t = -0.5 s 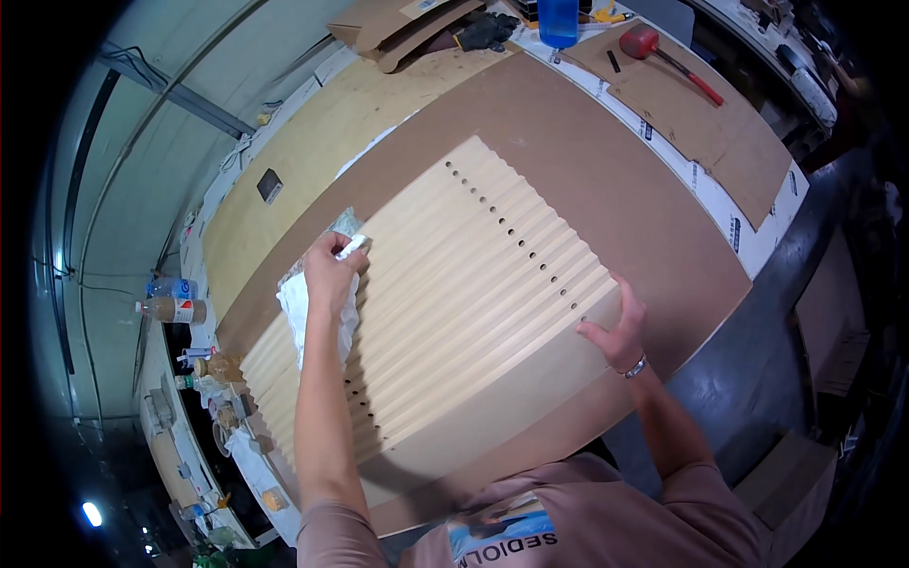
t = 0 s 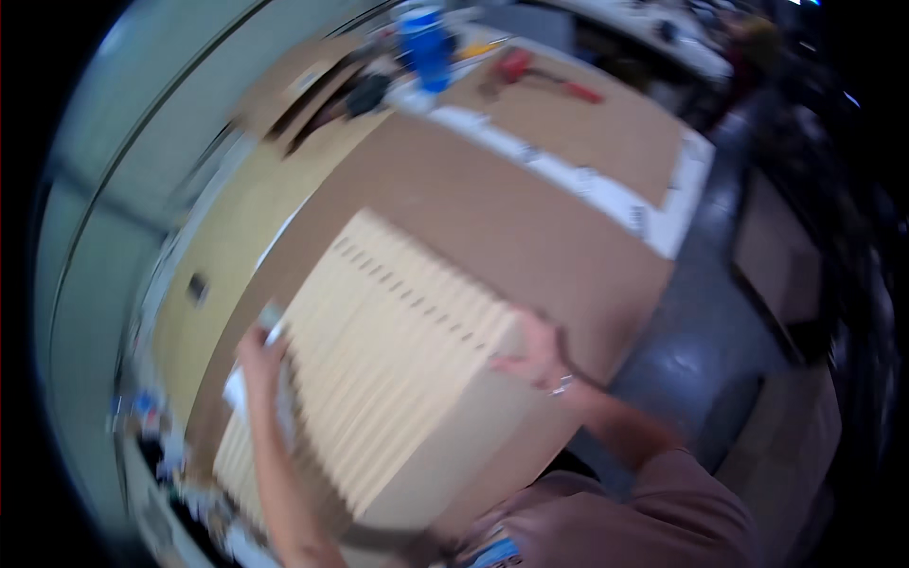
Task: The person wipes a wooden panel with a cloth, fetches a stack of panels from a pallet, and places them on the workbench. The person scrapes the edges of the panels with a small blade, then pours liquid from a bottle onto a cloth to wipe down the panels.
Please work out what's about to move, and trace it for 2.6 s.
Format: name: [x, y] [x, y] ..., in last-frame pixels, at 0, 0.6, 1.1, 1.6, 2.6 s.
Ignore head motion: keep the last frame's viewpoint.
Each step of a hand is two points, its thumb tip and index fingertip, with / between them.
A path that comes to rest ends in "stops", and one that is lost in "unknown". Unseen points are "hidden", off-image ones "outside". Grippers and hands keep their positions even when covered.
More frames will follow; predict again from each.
white cloth: [253, 395] hidden hidden [344, 400] [357, 427]
left hand: [279, 344]/[271, 337] [267, 348]/[262, 339] [281, 376]/[267, 367] [409, 420]/[377, 377] [329, 432]/[315, 422]
right hand: [491, 364]/[507, 308] [471, 363]/[485, 302] [473, 360]/[491, 301] [480, 363]/[498, 302] [471, 360]/[489, 301]

